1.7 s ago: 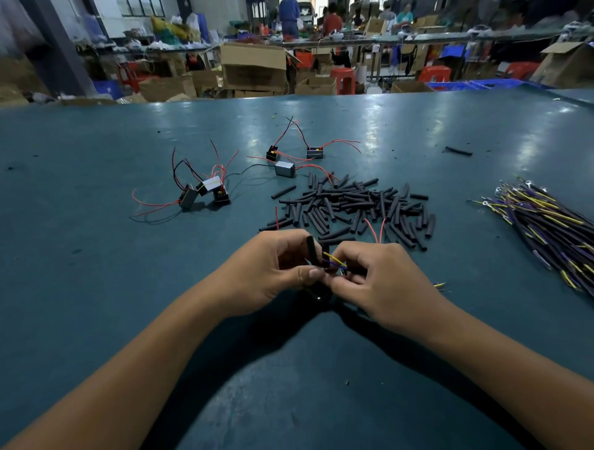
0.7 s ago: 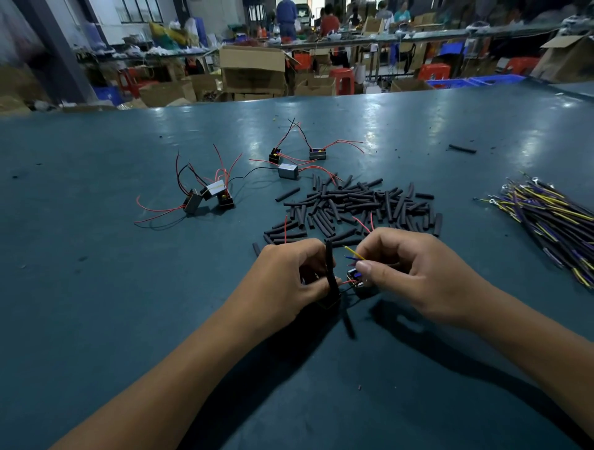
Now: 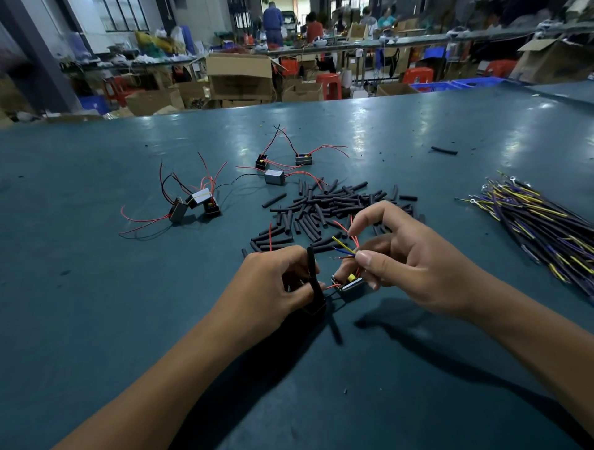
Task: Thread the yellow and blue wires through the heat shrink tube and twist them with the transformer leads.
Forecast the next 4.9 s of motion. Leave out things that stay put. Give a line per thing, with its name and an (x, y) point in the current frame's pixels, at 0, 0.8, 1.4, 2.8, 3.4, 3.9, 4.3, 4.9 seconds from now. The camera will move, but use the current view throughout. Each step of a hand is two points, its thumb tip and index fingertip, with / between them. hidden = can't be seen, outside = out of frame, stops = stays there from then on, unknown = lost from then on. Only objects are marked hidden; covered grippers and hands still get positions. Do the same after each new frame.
black cable with yellow and blue wires: (364, 260) (393, 277) (358, 253) (381, 294) (372, 281) (352, 256) (380, 274) (373, 260)
left hand: (326, 286)/(314, 277) (311, 292)/(314, 261) (344, 262)/(303, 266) (318, 253)/(324, 263) (321, 253)/(327, 265) (316, 242)/(310, 243) (324, 250)/(317, 259) (348, 280)/(371, 251)
right hand: (357, 255)/(353, 239) (362, 246)/(350, 238) (354, 252)/(346, 229) (347, 259)/(319, 242) (359, 252)/(347, 249) (348, 256)/(332, 260) (338, 270)/(335, 247) (353, 270)/(332, 262)

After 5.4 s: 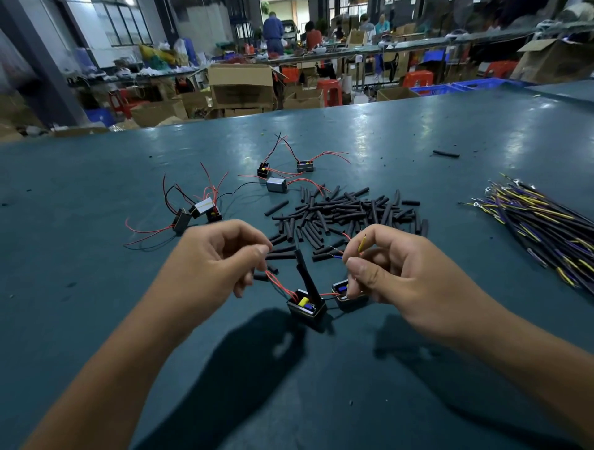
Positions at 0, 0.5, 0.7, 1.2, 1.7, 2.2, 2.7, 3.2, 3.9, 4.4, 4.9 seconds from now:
black cable with yellow and blue wires: (369, 257) (366, 253) (370, 254) (365, 262) (356, 268) (356, 266) (360, 268) (360, 269) (367, 279) (364, 293) (367, 289)
small black transformer module with red leads: (306, 306) (308, 308) (312, 312) (311, 313) (315, 320) (317, 321) (320, 322) (319, 322) (314, 322) stops
black heat shrink tube: (307, 278) (314, 283) (329, 279) (308, 281) (326, 281) (329, 280) (331, 280) (331, 283) (329, 299) (326, 306) (330, 305)
left hand: (266, 251)/(269, 254) (320, 277)/(317, 274) (333, 288)/(328, 288) (311, 283)/(313, 280) (330, 292)/(332, 288) (335, 291)/(333, 291) (336, 292)/(335, 294) (335, 289)/(335, 293) (325, 275)/(321, 280) (317, 288)/(312, 305) (311, 285)/(316, 279)
right hand: (347, 262)/(346, 265) (352, 253)/(342, 258) (355, 252)/(347, 256) (342, 262)/(348, 271) (334, 269)/(336, 280) (346, 265)/(338, 272) (337, 269)/(336, 274) (334, 273)/(334, 277) (328, 278)/(331, 286) (325, 291)/(324, 294) (331, 288)/(329, 291)

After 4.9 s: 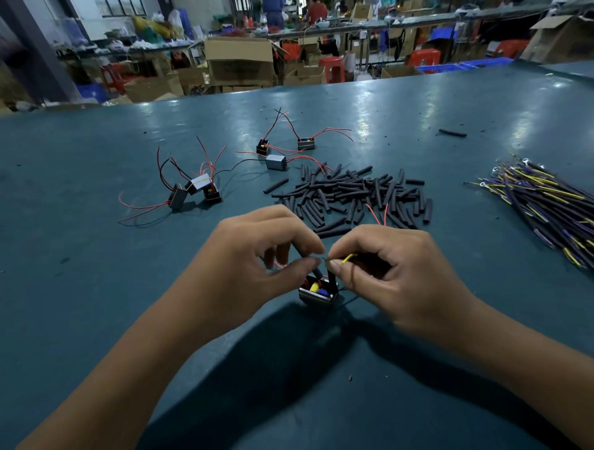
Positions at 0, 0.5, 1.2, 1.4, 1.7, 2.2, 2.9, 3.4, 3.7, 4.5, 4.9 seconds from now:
black cable with yellow and blue wires: (371, 264) (373, 264) (369, 273) (364, 278) (363, 276) (361, 279) (376, 264) (377, 263) (378, 262) (371, 270) (363, 280)
small black transformer module with red leads: (318, 291) (318, 291) (332, 304) (331, 305) (331, 303) (330, 300) stops
left hand: (313, 260)/(319, 253) (322, 254)/(319, 254) (319, 259)/(314, 282) (316, 264)/(316, 288) (313, 251)/(313, 274) (319, 263)/(315, 291) (324, 254)/(323, 251) (325, 246)/(320, 256) (326, 250)/(317, 255) (329, 246)/(320, 269) (319, 260)/(315, 286)

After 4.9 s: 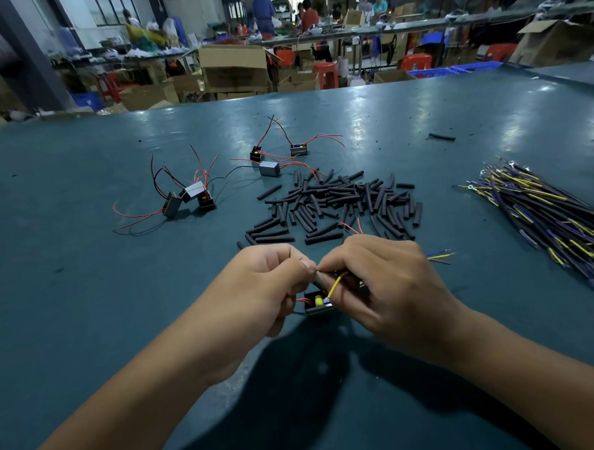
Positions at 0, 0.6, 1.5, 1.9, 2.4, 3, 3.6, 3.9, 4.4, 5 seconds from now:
black cable with yellow and blue wires: (354, 283) (365, 271) (355, 286) (367, 267) (367, 269) (369, 262) (374, 248) (374, 258) (367, 264) (368, 268)
left hand: (311, 265)/(306, 290) (316, 258)/(315, 255) (319, 280)/(305, 291) (317, 263)/(315, 263) (315, 252)/(311, 258) (326, 267)/(317, 272) (337, 262)/(334, 250) (317, 245)/(317, 251) (311, 257)/(312, 264) (320, 268)/(319, 278)
right hand: (326, 268)/(328, 268) (329, 265)/(330, 269) (324, 273)/(325, 270) (331, 262)/(332, 267) (330, 264)/(331, 268) (328, 258)/(332, 264) (337, 247)/(338, 254) (334, 256)/(338, 264) (327, 265)/(332, 272) (327, 269)/(332, 273)

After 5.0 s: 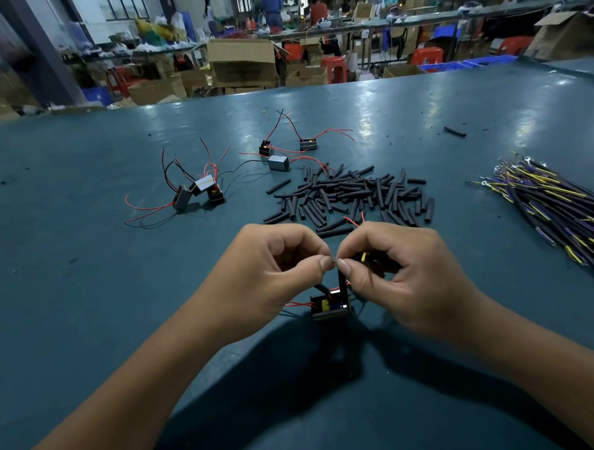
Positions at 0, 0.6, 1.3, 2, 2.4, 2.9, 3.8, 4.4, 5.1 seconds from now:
black cable with yellow and blue wires: (381, 262) (382, 257) (381, 258) (376, 266) (386, 257) (398, 265) (394, 269) (382, 272) (372, 269)
small black transformer module with red leads: (329, 306) (333, 304) (333, 306) (332, 308) (333, 308) (336, 307) (336, 311) (339, 316) (331, 314)
black heat shrink tube: (343, 283) (346, 281) (346, 283) (344, 288) (345, 280) (346, 272) (350, 280) (355, 286) (349, 287)
left hand: (331, 261)/(330, 271) (323, 264)/(327, 261) (324, 247)/(322, 252) (324, 272)/(326, 277) (316, 278)/(328, 265) (289, 268)/(297, 268) (345, 275)/(339, 283) (349, 280)/(360, 280) (351, 267)/(350, 265)
right hand: (338, 262)/(343, 267) (341, 257)/(347, 263) (342, 260)/(345, 266) (338, 268)/(343, 271) (348, 264)/(346, 264) (358, 242)/(349, 250) (358, 254)/(360, 262) (349, 259)/(361, 265) (349, 249)/(359, 257)

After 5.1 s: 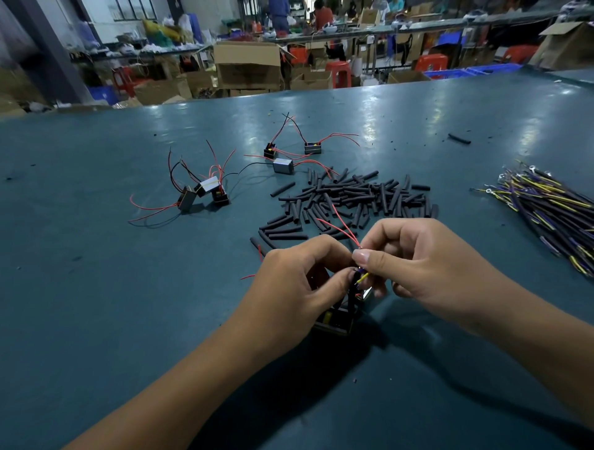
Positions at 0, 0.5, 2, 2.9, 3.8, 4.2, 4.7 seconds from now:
black cable with yellow and blue wires: (376, 276) (374, 278) (391, 287) (371, 282) (345, 304) stops
black heat shrink tube: (353, 293) (353, 291) (345, 292) (347, 288) (333, 305) stops
left hand: (354, 274)/(353, 272) (350, 277)/(351, 275) (341, 278)/(349, 284) (343, 277)/(347, 285) (331, 275)/(321, 290) (329, 284)/(335, 271) (337, 277)/(317, 289)
right hand: (353, 255)/(362, 264) (353, 252)/(365, 264) (352, 270)/(356, 268) (346, 268)/(351, 270) (332, 285)/(340, 293) (339, 284)/(343, 288) (336, 285)/(336, 287)

